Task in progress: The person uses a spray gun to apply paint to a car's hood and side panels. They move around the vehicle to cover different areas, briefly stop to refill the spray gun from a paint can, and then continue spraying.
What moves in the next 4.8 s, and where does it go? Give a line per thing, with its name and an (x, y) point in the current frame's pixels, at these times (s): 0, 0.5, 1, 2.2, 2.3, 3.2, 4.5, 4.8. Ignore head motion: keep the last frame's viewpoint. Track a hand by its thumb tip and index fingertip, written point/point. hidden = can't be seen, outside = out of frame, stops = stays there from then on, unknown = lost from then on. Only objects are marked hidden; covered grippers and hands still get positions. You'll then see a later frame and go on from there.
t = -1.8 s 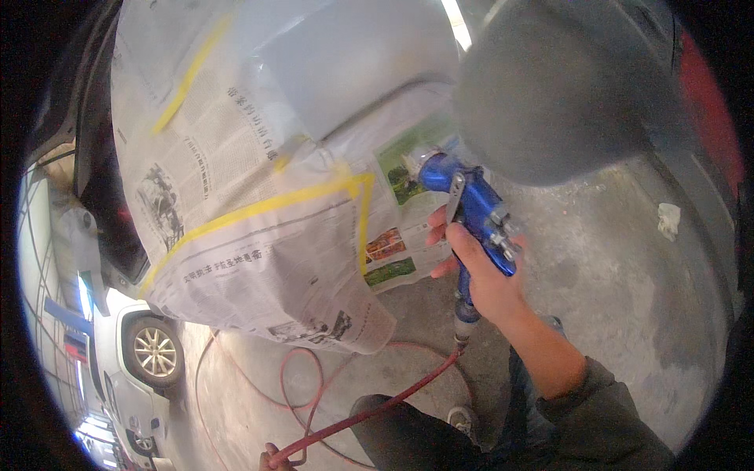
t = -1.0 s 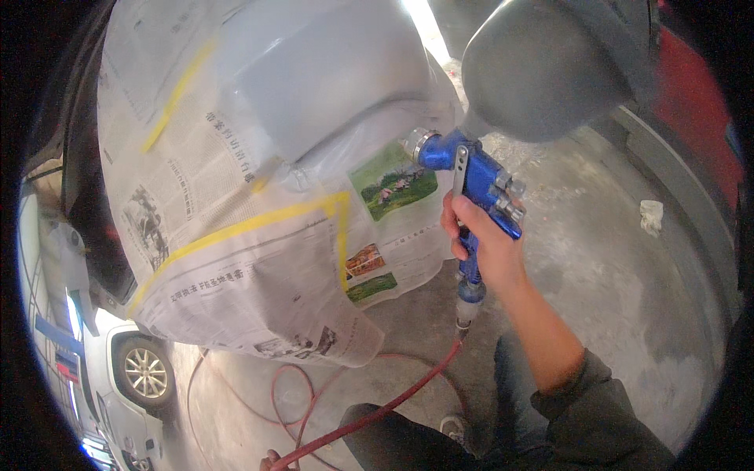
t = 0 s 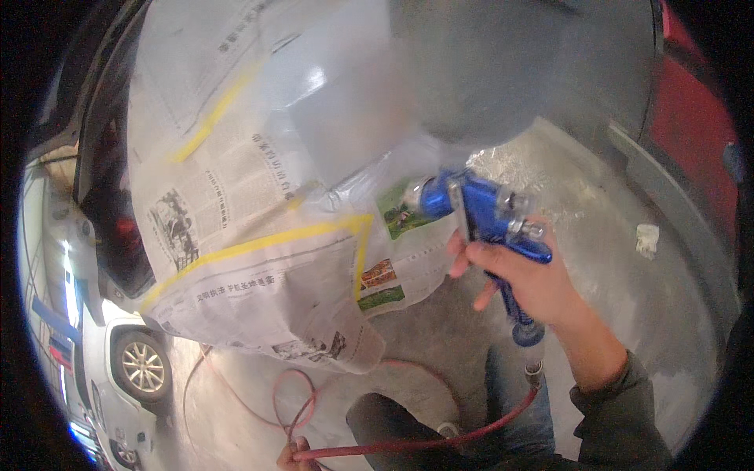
blue spray gun with grey cup: (471, 198) (496, 144) (469, 151) (498, 48) (512, 9) outside outside outside
red air hose: (418, 445) (437, 429) (429, 435) outside outside outside (670, 429) (700, 326)
left hand: (298, 438)/(304, 459) (314, 438)/(317, 445) (300, 429)/(304, 448) outside outside outside outside outside
right hand: (473, 246)/(461, 231) (494, 188)/(503, 192) (466, 213)/(481, 185) (504, 107)/(511, 102) (513, 51)/(519, 57) outside outside outside

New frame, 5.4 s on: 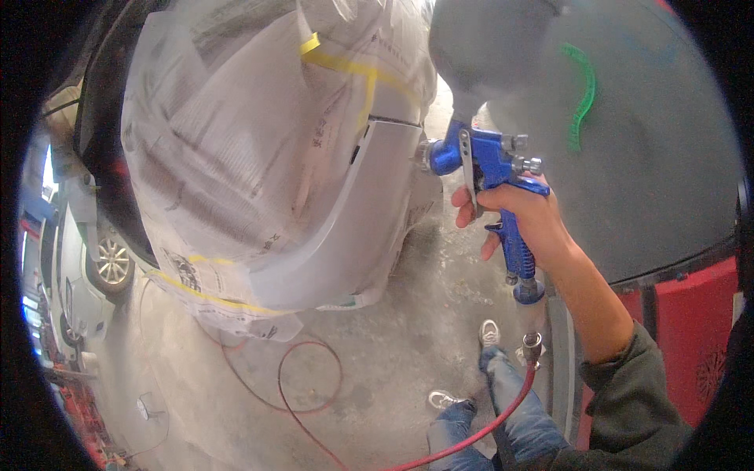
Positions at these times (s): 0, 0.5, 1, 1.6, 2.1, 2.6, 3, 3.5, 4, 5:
blue spray gun with grey cup: (481, 153) (477, 105) (476, 121) (475, 133) (483, 141) (466, 186) (485, 135) (433, 254) (465, 202) (471, 159)
red air hose: (471, 440) (514, 417) (501, 377) (488, 356) (497, 386) (496, 401) (484, 373) (478, 417) (485, 396) (481, 356)
round grey paint cup lid: hidden hidden (481, 44) (477, 57) (544, 21) (531, 43) (516, 34) (424, 108) (505, 81) (485, 78)
left hand: outside outside (426, 439)/(434, 455) (442, 429)/(447, 445) (430, 452)/(437, 468) (429, 468)/(432, 466) (433, 456)/(434, 457) outside (425, 456)/(429, 460) (438, 427)/(444, 434)
right hand: (485, 191)/(465, 192) (485, 129)/(490, 144) (477, 137)/(476, 145) (477, 149)/(467, 147) (486, 175)/(486, 180) (472, 219)/(474, 222) (484, 166)/(484, 170) (445, 286)/(419, 249) (468, 231)/(470, 232) (472, 179)/(474, 185)

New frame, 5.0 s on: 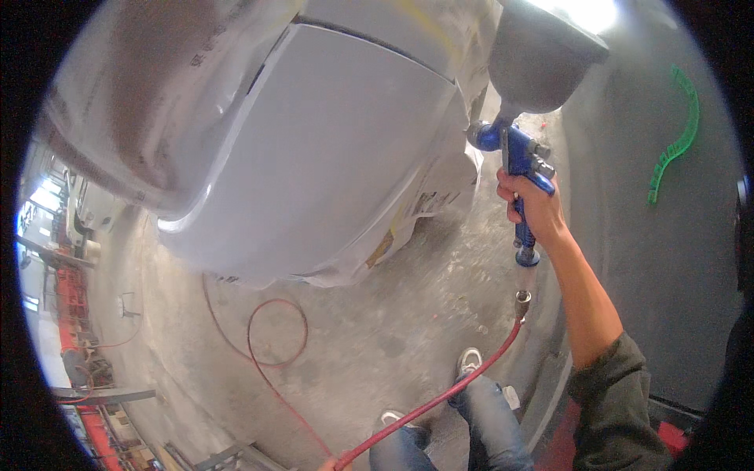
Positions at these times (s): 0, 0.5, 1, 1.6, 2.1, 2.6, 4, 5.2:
blue spray gun with grey cup: (514, 144) (403, 289) (451, 222) (498, 164) (391, 296) (446, 232) (368, 310) (462, 223)
red air hose: (434, 403) (394, 444) (400, 424) (411, 385) (377, 417) (395, 400) (368, 392) (395, 349)
round grey paint cup lid: (563, 26) (479, 52) (532, 65) (553, 64) (449, 118) (546, 124) (474, 224) (513, 152)
left hand: (343, 457)/(346, 465) (312, 467)/(317, 470) (311, 452)/(313, 460) (334, 436)/(334, 440) (302, 433)/(308, 440) (316, 423)/(318, 434) (300, 408)/(306, 411) (332, 397)/(333, 396)
right hand: (507, 175)/(506, 185) (395, 330)/(387, 265) (439, 261)/(441, 262) (489, 191)/(490, 195) (389, 324)/(385, 272) (435, 261)/(443, 270) (367, 336)/(363, 312) (454, 243)/(448, 231)

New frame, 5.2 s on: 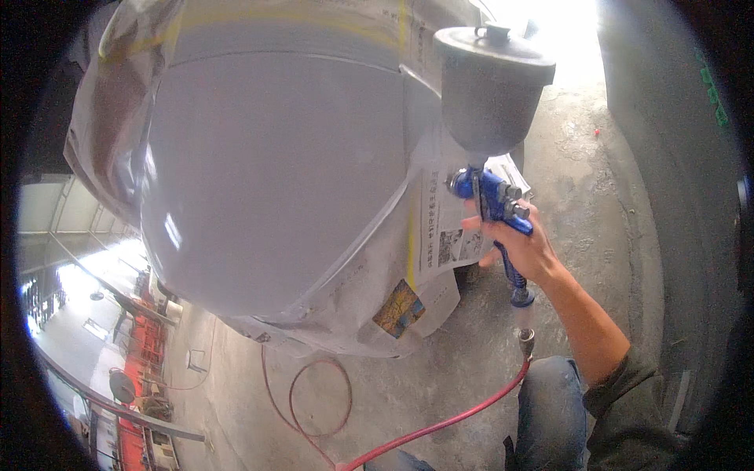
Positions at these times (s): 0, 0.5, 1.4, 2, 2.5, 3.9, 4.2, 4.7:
blue spray gun with grey cup: (488, 188) (482, 136) outside (457, 35) (498, 54) (115, 360) (105, 314) (101, 326)
red air hose: (448, 423) (537, 398) outside outside hidden (146, 462) (139, 433) (125, 404)
round grey paint cup lid: (495, 47) (431, 4) hidden outside outside (118, 339) (104, 281) (88, 291)
right hand: (484, 223)/(474, 210) (503, 175)/(502, 172) (184, 26)/(194, 44) (443, 57)/(440, 72) (484, 99)/(489, 118) (111, 366)/(117, 361) (103, 324)/(107, 323) (101, 331)/(105, 331)

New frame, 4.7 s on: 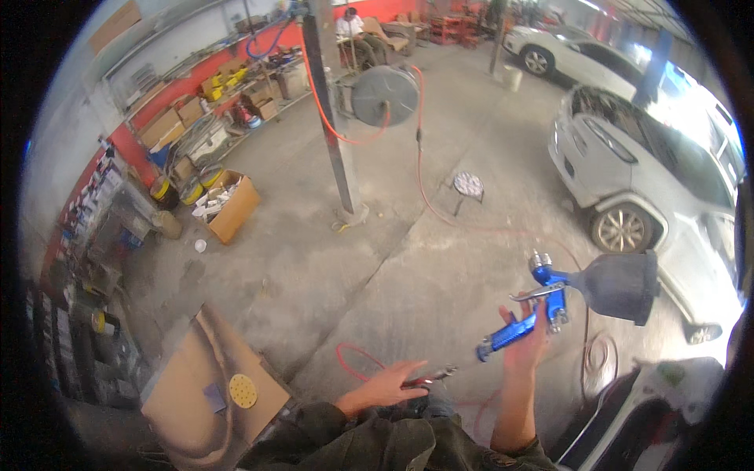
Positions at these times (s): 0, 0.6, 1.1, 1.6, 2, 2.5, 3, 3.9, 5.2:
blue spray gun with grey cup: (554, 290) (380, 160) (289, 142) (222, 131) (218, 137) (160, 168) (128, 229) (103, 215) (104, 197)
red air hose: (359, 359) (352, 344) (332, 312) (282, 304) (255, 337) (300, 404) hidden hidden hidden
round grey paint cup lid: (649, 287) (416, 103) (293, 86) (222, 80) (204, 96) (140, 148) (120, 237) (80, 204) (94, 208)
left hand: (418, 389)/(420, 368) (394, 282)/(384, 280) (344, 234)/(345, 235) (279, 236)/(283, 240) (209, 362)/(210, 367) (249, 386)/(247, 395) (103, 258)/(96, 262) (84, 203)/(82, 202) (99, 196)/(100, 197)
right hand: (540, 305)/(538, 294) (384, 162)/(379, 170) (297, 142)/(296, 150) (226, 133)/(231, 139) (221, 141)/(227, 141) (168, 172)/(171, 170) (131, 226)/(129, 228) (105, 217)/(104, 212) (102, 206)/(105, 203)

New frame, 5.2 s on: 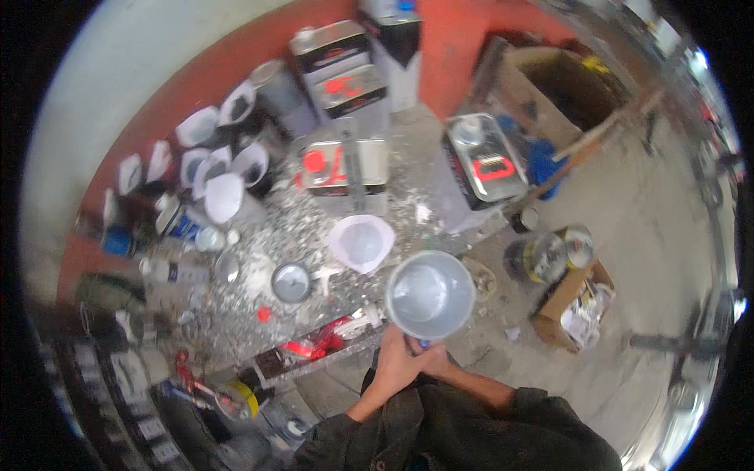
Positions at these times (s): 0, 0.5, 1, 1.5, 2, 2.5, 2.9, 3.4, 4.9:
blue spray gun with grey cup: (424, 323) (376, 296) (356, 344) (365, 341) (399, 320) (408, 314) (411, 314) (417, 314) (424, 311)
uncapped metal can with red handle: (481, 171) (481, 171) (473, 169) (504, 185) (523, 250) (511, 284) (503, 290) (504, 295) (518, 291)
left hand: (433, 345)/(414, 327) (393, 327)/(378, 321) (385, 364)/(377, 359) (381, 367)/(369, 357) (395, 350)/(382, 335) (400, 347)/(386, 331) (400, 347)/(386, 331) (403, 347)/(389, 330) (409, 342)/(395, 326)
right hand: (407, 344)/(410, 326) (454, 283)/(499, 251) (452, 207)/(510, 192) (513, 213)/(553, 162) (563, 294)/(578, 202) (568, 312)/(559, 237) (567, 313)/(544, 245) (571, 317)/(541, 251) (582, 314)/(553, 246)

